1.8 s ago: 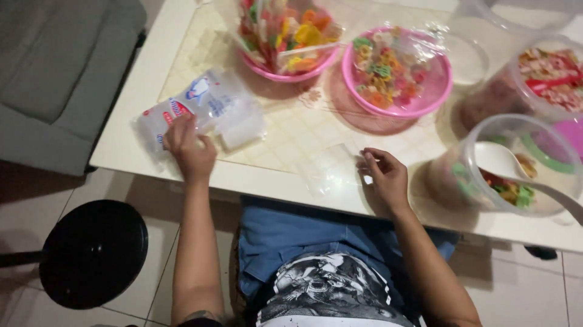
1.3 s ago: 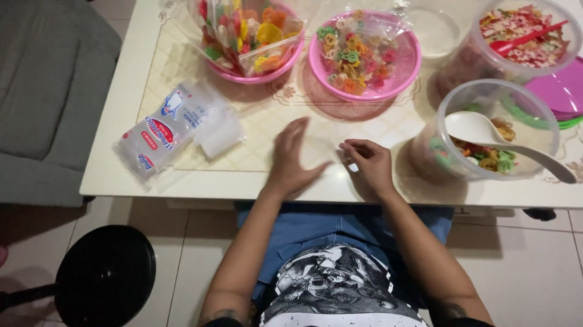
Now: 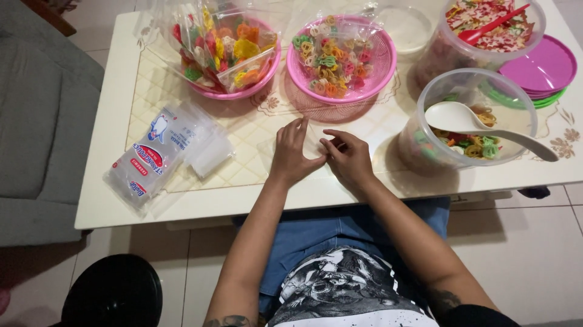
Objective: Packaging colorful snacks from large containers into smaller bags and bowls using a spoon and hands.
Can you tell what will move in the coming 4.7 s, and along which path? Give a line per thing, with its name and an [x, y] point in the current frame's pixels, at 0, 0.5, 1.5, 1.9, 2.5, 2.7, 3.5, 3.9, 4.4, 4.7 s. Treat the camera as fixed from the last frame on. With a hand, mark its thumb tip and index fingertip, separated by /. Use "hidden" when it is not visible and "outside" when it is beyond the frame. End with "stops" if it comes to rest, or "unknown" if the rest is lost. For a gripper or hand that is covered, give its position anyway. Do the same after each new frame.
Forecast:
small clear plastic bag: [310, 145] [310, 147] [319, 147] [318, 140] [374, 143] [373, 144] [371, 146] stops
large white plastic spoon: [483, 130] [483, 130] [483, 130] [491, 123] [491, 112] [492, 113] [511, 103] [436, 116] [514, 107] [480, 124]
left hand: [326, 156]/[308, 117] [327, 156]/[311, 119] [331, 156]/[318, 126] [340, 149]/[320, 119] [395, 162]/[376, 113] [395, 164]/[377, 115] [393, 163]/[373, 116] [392, 166]/[369, 117] [390, 160]/[368, 116] [390, 159]/[369, 115]
right hand: [320, 144]/[323, 134] [320, 148]/[318, 142] [334, 145]/[340, 128] [497, 117]/[530, 120] [532, 117]/[525, 118] [520, 121]/[525, 115] [537, 109]/[558, 100] [459, 122]/[469, 116] [539, 115]/[552, 110] [497, 132]/[512, 130]

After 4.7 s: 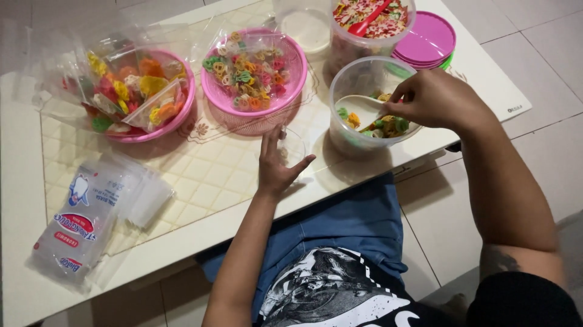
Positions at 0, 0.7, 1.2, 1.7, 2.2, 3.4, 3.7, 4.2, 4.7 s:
large white plastic spoon: [379, 106] [395, 107] [395, 96] [355, 96] [382, 73] [374, 88] [331, 116] [388, 107] [390, 103]
right hand: [388, 110]/[399, 105] [403, 110]/[421, 104] [405, 100]/[421, 92] [368, 103]/[378, 91] [393, 80]/[406, 72] [390, 93]/[407, 84] [342, 121]/[352, 117] [397, 111]/[412, 103] [401, 104]/[417, 100]

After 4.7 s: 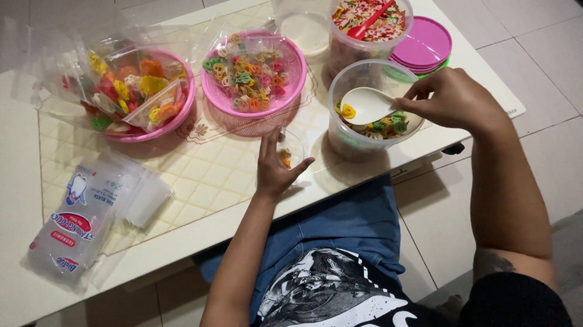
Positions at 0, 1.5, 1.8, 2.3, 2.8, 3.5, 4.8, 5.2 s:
large white plastic spoon: [389, 104] [379, 108] [381, 112] [375, 109] [377, 88] [388, 85] [370, 89] [327, 112]
right hand: [399, 106]/[415, 102] [390, 112]/[400, 104] [388, 117]/[405, 106] [383, 113]/[394, 110] [389, 91]/[408, 84] [398, 88]/[413, 79] [380, 93]/[397, 84] [338, 117]/[346, 111]

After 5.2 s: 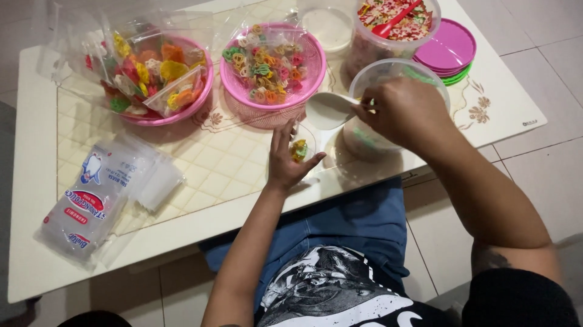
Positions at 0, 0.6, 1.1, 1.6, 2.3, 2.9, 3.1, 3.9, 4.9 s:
large white plastic spoon: [349, 106] [399, 106] [399, 110] [398, 112] [405, 93] [400, 76] [404, 107] [400, 109] [406, 122]
right hand: [361, 112]/[369, 107] [406, 112]/[419, 109] [405, 116]/[419, 110] [404, 117]/[418, 111] [417, 100]/[436, 95] [413, 86]/[426, 80] [414, 108]/[426, 105] [407, 113]/[423, 110] [413, 124]/[429, 117]

